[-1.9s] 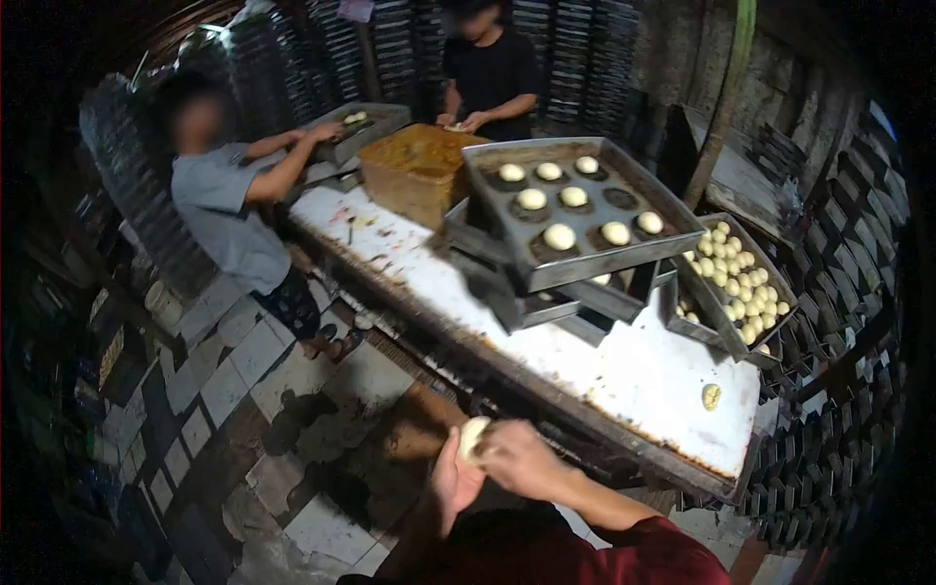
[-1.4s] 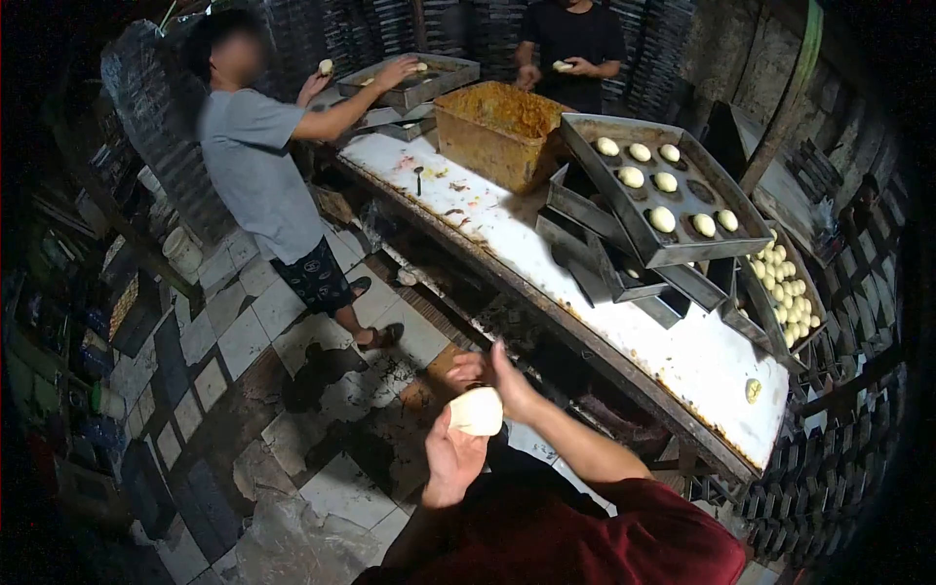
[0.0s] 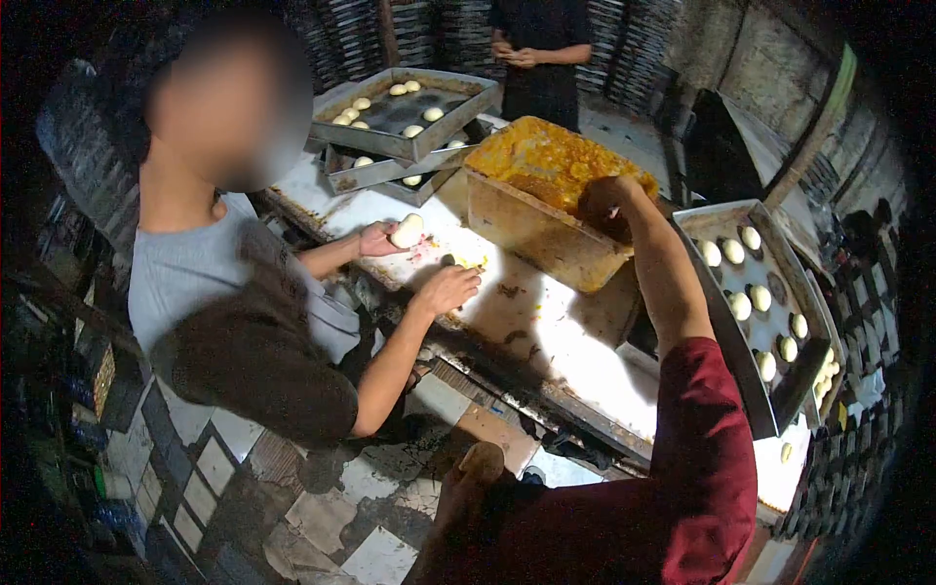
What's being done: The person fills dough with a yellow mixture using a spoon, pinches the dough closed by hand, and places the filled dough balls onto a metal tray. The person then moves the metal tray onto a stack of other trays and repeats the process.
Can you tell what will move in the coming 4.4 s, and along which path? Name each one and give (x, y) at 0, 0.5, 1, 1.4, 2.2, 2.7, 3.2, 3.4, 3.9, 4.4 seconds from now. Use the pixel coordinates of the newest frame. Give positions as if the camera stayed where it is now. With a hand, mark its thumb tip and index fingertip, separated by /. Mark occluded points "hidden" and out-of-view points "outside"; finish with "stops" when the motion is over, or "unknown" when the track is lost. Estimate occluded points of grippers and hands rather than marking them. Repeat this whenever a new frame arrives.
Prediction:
pale dough ball: (481, 462) (541, 394) (645, 467) (660, 529) outside outside outside outside outside outside
metal spoon: (593, 207) (625, 268) (654, 442) (685, 447) (708, 443) stops
left hand: (486, 456)/(490, 445) (525, 387)/(539, 374) (647, 473)/(646, 450) (674, 535)/(658, 505) outside outside outside outside outside outside
right hand: (605, 215)/(610, 214) (655, 300)/(650, 305) (686, 458)/(688, 452) (705, 463)/(701, 466) outside outside outside outside outside outside

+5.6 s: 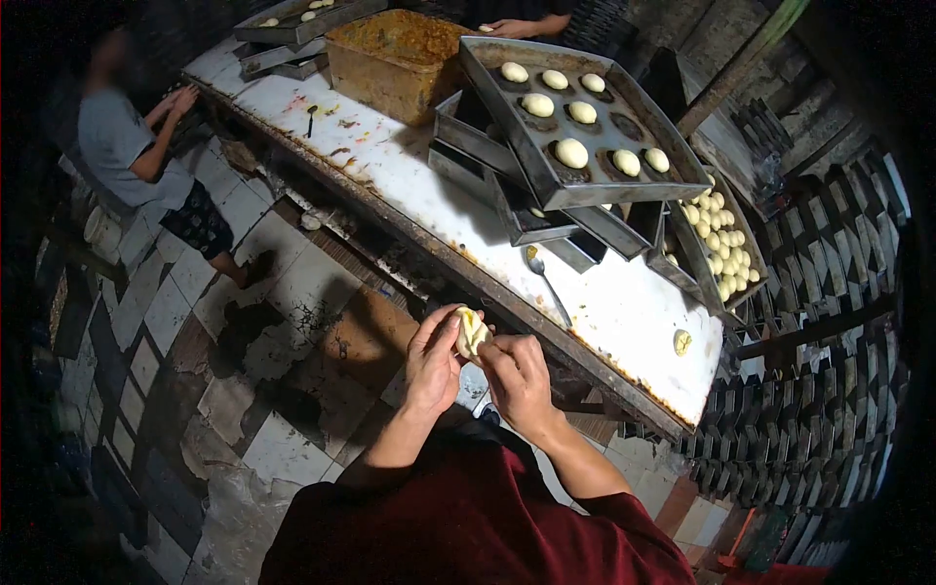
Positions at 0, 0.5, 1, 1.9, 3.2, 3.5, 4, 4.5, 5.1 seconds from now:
pale dough ball: (471, 333) (539, 336) (588, 332) (521, 325) (632, 348) (602, 302) (637, 290) (639, 196) (633, 124)
left hand: (452, 318)/(463, 308) (557, 319)/(564, 312) (624, 325)/(624, 293) (537, 312)/(543, 294) (684, 370)/(682, 345) (639, 288)/(640, 281) (632, 217)/(663, 254) (562, 272)/(571, 301) (589, 339)/(615, 330)
right hand: (483, 366)/(485, 348) (584, 352)/(588, 341) (624, 319)/(630, 306) (546, 337)/(559, 323) (692, 366)/(698, 360) (657, 319)/(664, 310) (619, 259)/(648, 236) (636, 106)/(640, 111) (597, 279)/(603, 279)

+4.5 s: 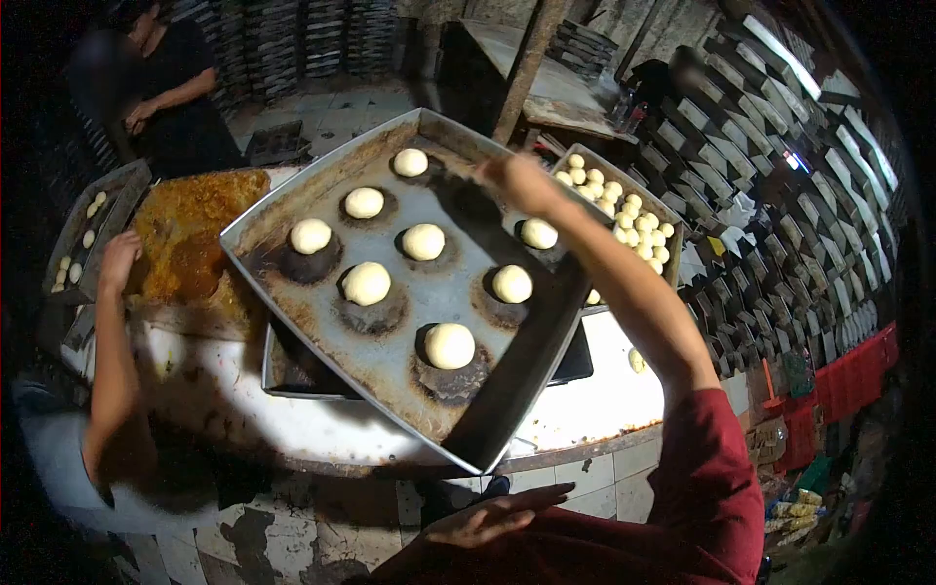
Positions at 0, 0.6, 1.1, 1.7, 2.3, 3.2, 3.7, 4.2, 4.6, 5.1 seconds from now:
pale dough ball: (548, 320) (487, 198) stops
metal spoon: (488, 430) (488, 430) (511, 439) (451, 282) (473, 273) (590, 397) stops
left hand: (526, 513)/(541, 496) (580, 530)/(597, 496) (570, 534)/(571, 507) (483, 528)/(501, 501) (507, 511)/(524, 486) (667, 437)/(664, 425) (694, 436)/(687, 437) (652, 442)/(659, 440) (656, 408)/(664, 407) (623, 397)/(632, 396)
right hand: (483, 180)/(490, 179) (544, 421)/(547, 412) (531, 447)/(534, 447) (516, 280)/(507, 269) (521, 276)/(524, 270) (617, 408)/(617, 402) (708, 412)/(703, 419) (679, 460)/(675, 464) (674, 432)/(672, 435) (656, 380)/(651, 383)

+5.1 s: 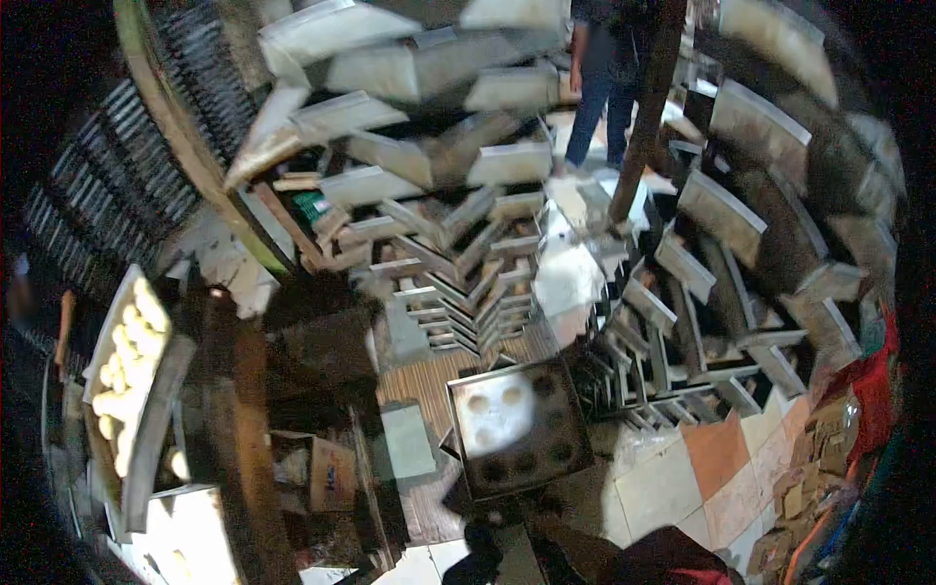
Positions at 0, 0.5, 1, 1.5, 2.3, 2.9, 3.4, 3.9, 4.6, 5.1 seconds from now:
square metal baking tray: (516, 427) (518, 425) (533, 524) outside hidden hidden (51, 450) hidden hidden hidden
left hand: (430, 549)/(441, 552) (433, 521)/(444, 527) outside outside unknown
right hand: (524, 509)/(522, 510) (530, 475)/(525, 472) (590, 575)/(582, 559) outside unknown

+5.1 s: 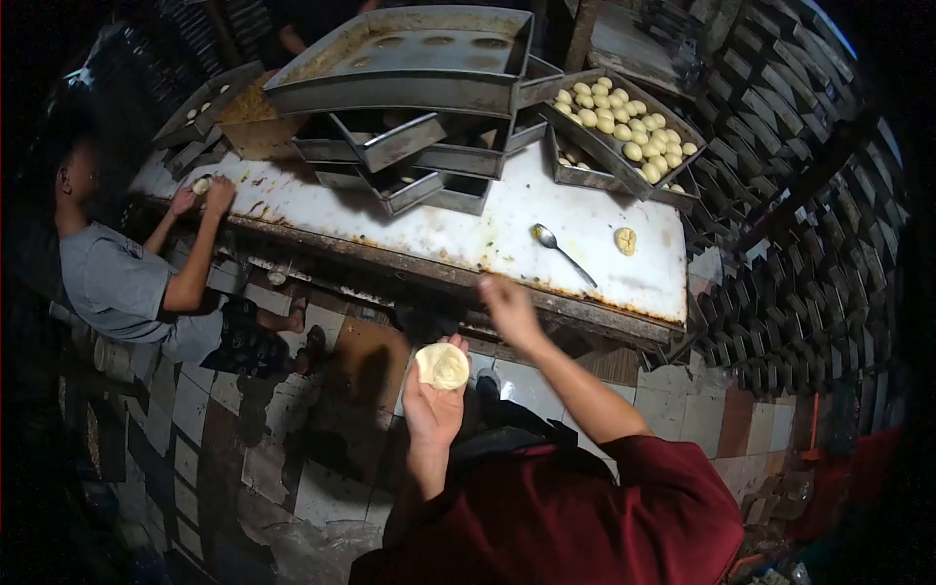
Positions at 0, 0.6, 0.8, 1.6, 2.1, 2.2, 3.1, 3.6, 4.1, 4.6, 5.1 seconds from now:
metal spoon: (560, 250) (465, 250) (392, 266) (245, 99) (261, 127) (264, 134) (302, 195) (321, 204) stops
pale dough ball: (442, 366) (389, 275) (364, 259) (218, 216) (217, 219) (219, 214) (203, 187) (220, 250) (251, 356) (305, 415) (477, 428)
left hand: (418, 360)/(444, 342) (392, 281)/(389, 267) (361, 278)/(360, 260) (207, 221)/(222, 213) (214, 220)/(220, 220) (213, 216)/(221, 215) (189, 196)/(209, 181) (203, 245)/(221, 232) (249, 370)/(257, 341) (292, 430)/(299, 395) (441, 427)/(457, 407)
right hand: (490, 280)/(481, 290) (477, 259)/(476, 263) (406, 262)/(409, 266) (248, 92)/(253, 90) (290, 124)/(295, 124) (265, 111)/(270, 111) (303, 194)/(303, 192) (242, 218)/(244, 230) (237, 317)/(242, 321) (334, 435)/(309, 422) (493, 456)/(513, 423)

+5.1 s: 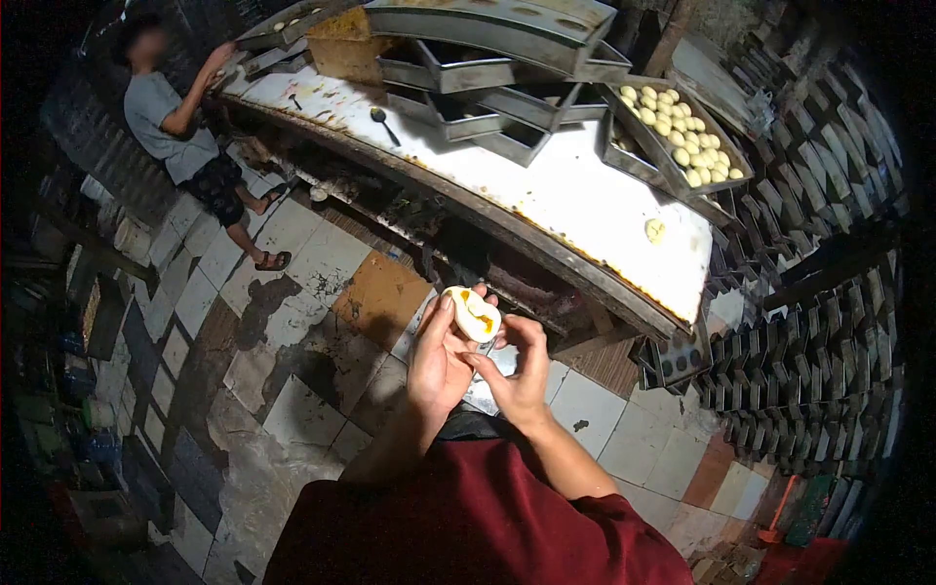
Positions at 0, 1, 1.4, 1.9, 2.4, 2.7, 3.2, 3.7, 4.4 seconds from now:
pale dough ball: (472, 313) (426, 329) (436, 339) (534, 372) (545, 411) (524, 368) (486, 286) (556, 271) (631, 307)
left hand: (440, 299)/(460, 287) (425, 318)/(446, 312) (425, 332)/(463, 298) (508, 363)/(533, 350) (525, 376)/(545, 372) (519, 356)/(537, 357) (479, 289)/(493, 269) (533, 254)/(549, 252) (619, 321)/(625, 292)
right hand: (479, 352)/(508, 320) (448, 350)/(444, 330) (458, 343)/(464, 325) (542, 404)/(565, 386) (555, 463)/(563, 456) (541, 377)/(554, 354) (502, 288)/(509, 273) (564, 301)/(577, 295) (638, 315)/(650, 284)

